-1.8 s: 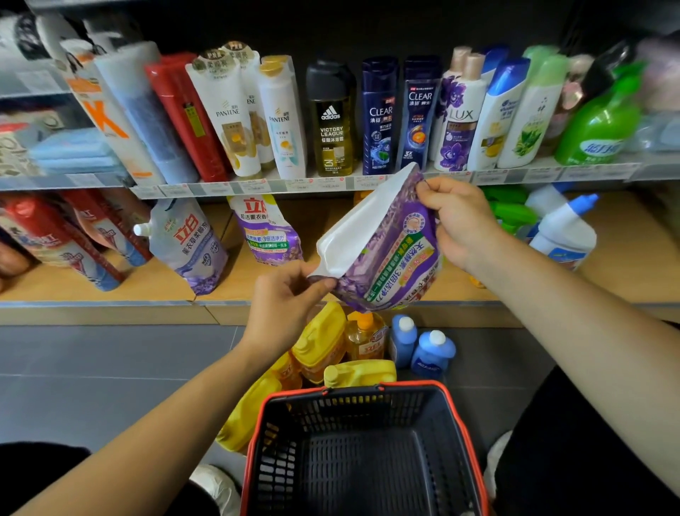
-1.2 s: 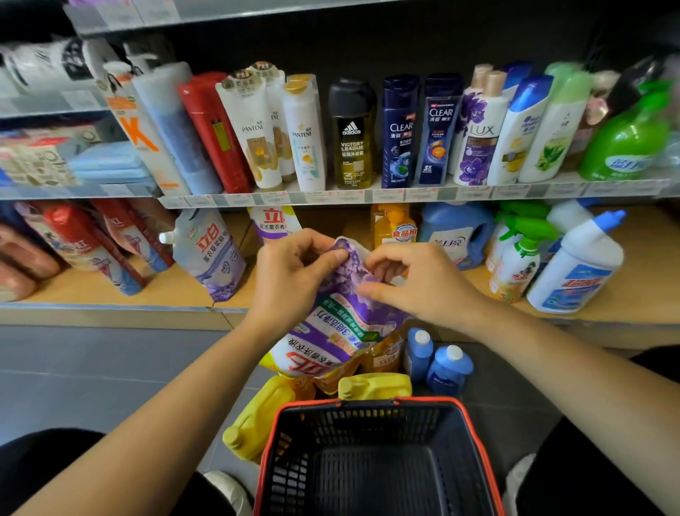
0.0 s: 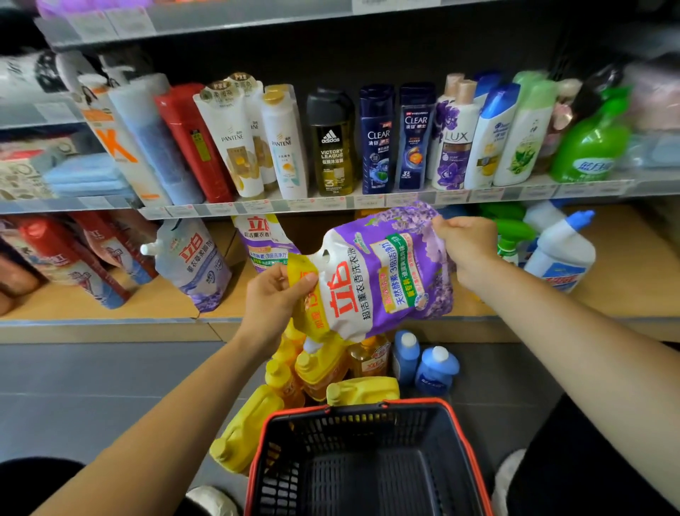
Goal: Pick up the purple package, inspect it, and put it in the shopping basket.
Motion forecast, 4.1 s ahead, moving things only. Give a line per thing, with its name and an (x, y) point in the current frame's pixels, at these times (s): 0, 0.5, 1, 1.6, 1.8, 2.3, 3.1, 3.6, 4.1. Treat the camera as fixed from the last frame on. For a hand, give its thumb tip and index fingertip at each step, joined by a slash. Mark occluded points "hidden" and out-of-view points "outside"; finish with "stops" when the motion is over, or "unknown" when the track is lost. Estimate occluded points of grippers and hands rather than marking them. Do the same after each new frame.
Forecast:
purple detergent pouch with yellow top: (372, 275) (334, 310) (324, 289) (318, 306) (319, 297) (316, 328) (249, 264) (235, 269) (227, 264)
left hand: (310, 278)/(310, 275) (328, 249)/(324, 259) (300, 239)/(304, 251) (306, 243)/(306, 254) (319, 249)/(317, 257) (313, 259)/(314, 257) (275, 281)/(258, 269) (232, 281)/(223, 274) (165, 267)/(170, 271)
right hand: (434, 218)/(433, 233) (363, 260)/(363, 249) (343, 301)/(337, 274) (352, 275)/(353, 266) (359, 260)/(360, 259) (347, 278)/(341, 269) (265, 221)/(275, 227) (264, 246)/(275, 255) (253, 256)/(263, 246)

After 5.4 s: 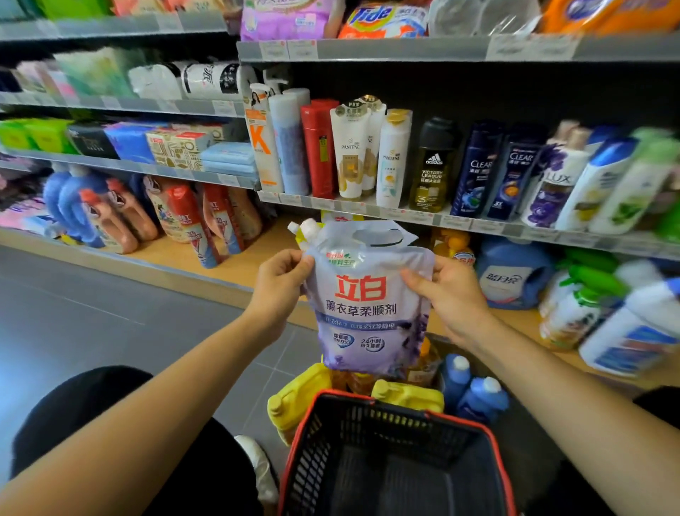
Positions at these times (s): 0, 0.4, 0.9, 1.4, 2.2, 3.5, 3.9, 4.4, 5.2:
lavender fabric softener pouch: (367, 298) (427, 333) (429, 337) (431, 317) (441, 368) (441, 380) stops
left hand: (308, 260)/(316, 268) (392, 279)/(396, 250) (395, 300)/(405, 275) (391, 283)/(398, 266) (405, 290)/(428, 282) (410, 301)/(417, 303) (401, 297)/(413, 296) (385, 274)/(406, 274) (398, 304)/(416, 287)
right hand: (400, 273)/(398, 267) (440, 291)/(446, 298) (454, 294)/(452, 294) (472, 281)/(465, 277) (434, 304)/(441, 311) (426, 316)/(435, 330) (429, 312)/(435, 324) (428, 314)/(436, 327) (430, 312)/(436, 321)

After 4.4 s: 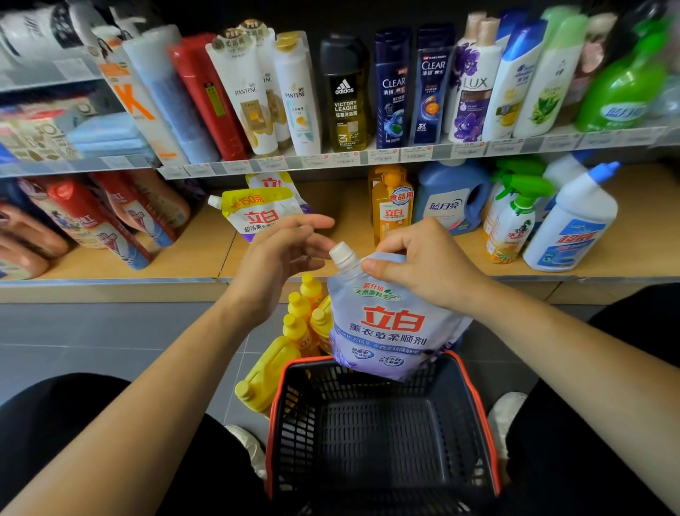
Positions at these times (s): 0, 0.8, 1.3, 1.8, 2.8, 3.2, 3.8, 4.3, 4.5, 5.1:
lavender fabric softener pouch: (391, 321) (391, 319) (389, 321) (391, 320) (390, 322) (390, 321) (395, 315) (415, 265) (415, 256) (375, 359)
left hand: (309, 230)/(332, 223) (329, 259)/(345, 236) (332, 255)/(341, 248) (324, 255)/(339, 222) (345, 255)/(342, 245) (348, 257)/(343, 255) (339, 262)/(352, 236) (349, 309)/(355, 309) (342, 293)/(346, 301) (299, 352)/(283, 364)
right hand: (362, 262)/(373, 273) (363, 259)/(372, 267) (361, 261)/(370, 271) (361, 261)/(369, 271) (359, 266)/(369, 275) (359, 267)/(366, 273) (369, 261)/(376, 268) (418, 193)/(419, 193) (438, 175)/(438, 173) (436, 318)/(441, 329)

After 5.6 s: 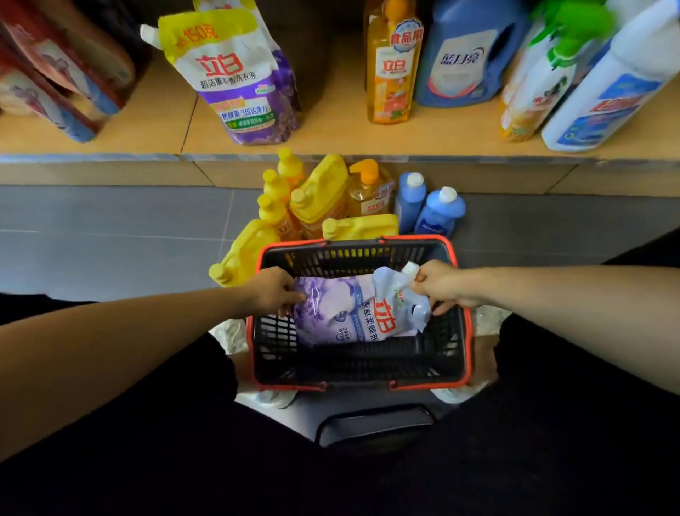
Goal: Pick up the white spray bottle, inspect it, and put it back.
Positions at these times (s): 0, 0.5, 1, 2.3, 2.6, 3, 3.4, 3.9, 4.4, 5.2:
large yellow dish soap jug: (361, 228) (361, 228) (346, 229) (348, 196) (325, 95) (337, 87) (335, 80) (317, 3) stops
large yellow dish soap jug: (243, 253) (243, 253) (243, 253) (221, 259) (196, 240) (120, 130) (137, 69) (232, 22) (318, 47) (309, 50)
left hand: (302, 298)/(284, 305) (308, 285)/(310, 285) (250, 228)/(237, 218) (239, 234)/(231, 252) (212, 216)/(205, 236) (168, 121)/(165, 133) (183, 65)/(190, 67) outside (295, 84)/(271, 59) (315, 97)/(283, 65)
right hand: (412, 287)/(413, 293) (384, 284)/(383, 274) (349, 235)/(352, 215) (322, 164)/(339, 164) (309, 18)/(320, 31) (324, 35)/(332, 37) (315, 73)/(313, 30) (289, 95)/(296, 22) (333, 89)/(358, 40) (322, 101)/(347, 57)

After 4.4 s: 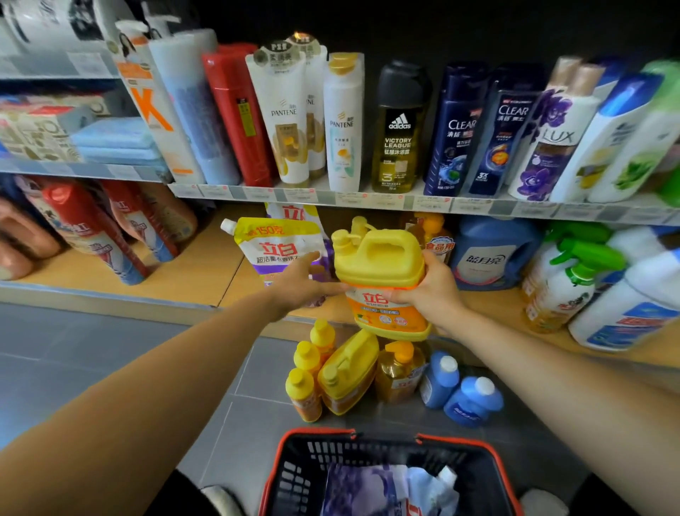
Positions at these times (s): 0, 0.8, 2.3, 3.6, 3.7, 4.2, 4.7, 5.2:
purple detergent pouch with yellow top: (282, 249) (282, 249) (268, 249) (257, 242) (254, 242) (240, 241) stops
large yellow dish soap jug: (382, 282) (370, 265) (360, 243) (344, 246) (343, 245) (340, 244) (343, 245) (350, 239)
purple detergent pouch with yellow top: (299, 213) (299, 213) (299, 213) (306, 226) (304, 227) (289, 232) (285, 224) (285, 224)
left hand: (348, 286)/(325, 255) (360, 287)/(333, 256) (281, 302)/(297, 281) (313, 275)/(327, 249) (310, 275)/(323, 249) (291, 271)/(293, 252) (348, 275)/(334, 248) (354, 256)/(341, 236)
right hand: (381, 292)/(404, 255) (366, 293)/(390, 257) (372, 298)/(352, 259) (377, 302)/(351, 260) (377, 302)/(351, 261) (376, 302)/(351, 259) (384, 279)/(391, 266) (380, 290)/(395, 259)

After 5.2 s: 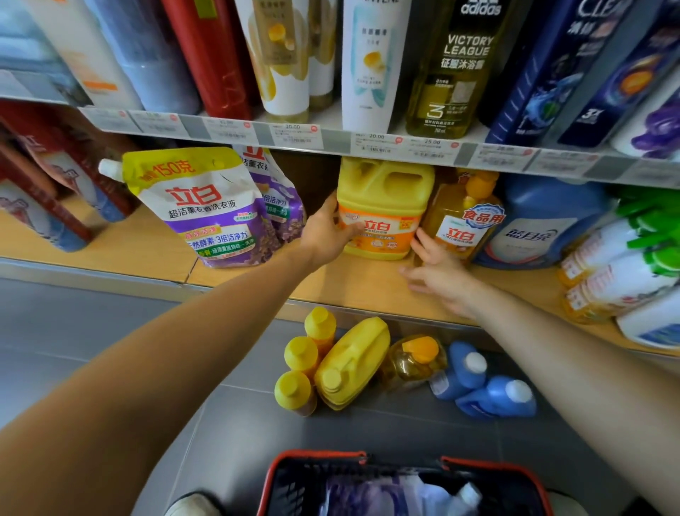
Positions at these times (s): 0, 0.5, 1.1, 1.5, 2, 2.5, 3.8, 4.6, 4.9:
large yellow dish soap jug: (382, 213) (411, 196) stops
large yellow dish soap jug: (352, 362) (348, 372) (362, 338) (395, 257) (400, 249) (392, 244) (380, 242) (375, 241) (374, 242)
small yellow-capped dish soap bottle: (321, 329) (318, 329) (285, 280) (300, 236) (305, 232) (317, 211) (324, 199) stops
small yellow-capped dish soap bottle: (302, 357) (302, 357) (302, 357) (302, 357) (302, 357) (302, 357) (307, 364) (290, 284) (296, 260)
left hand: (364, 226)/(346, 197) (317, 328)/(325, 308) (276, 241)/(279, 218) (301, 200)/(280, 199) (314, 244)/(299, 204) (320, 220)/(302, 200) (303, 369)/(307, 337) (279, 238)/(260, 241) (302, 192)/(269, 209)
right hand: (397, 272)/(415, 230) (367, 364)/(346, 332) (375, 312)/(374, 299) (408, 230)/(405, 216) (422, 239)/(442, 218) (411, 241)/(432, 216) (399, 269)/(418, 227) (381, 279)/(383, 217) (387, 275)/(383, 217)

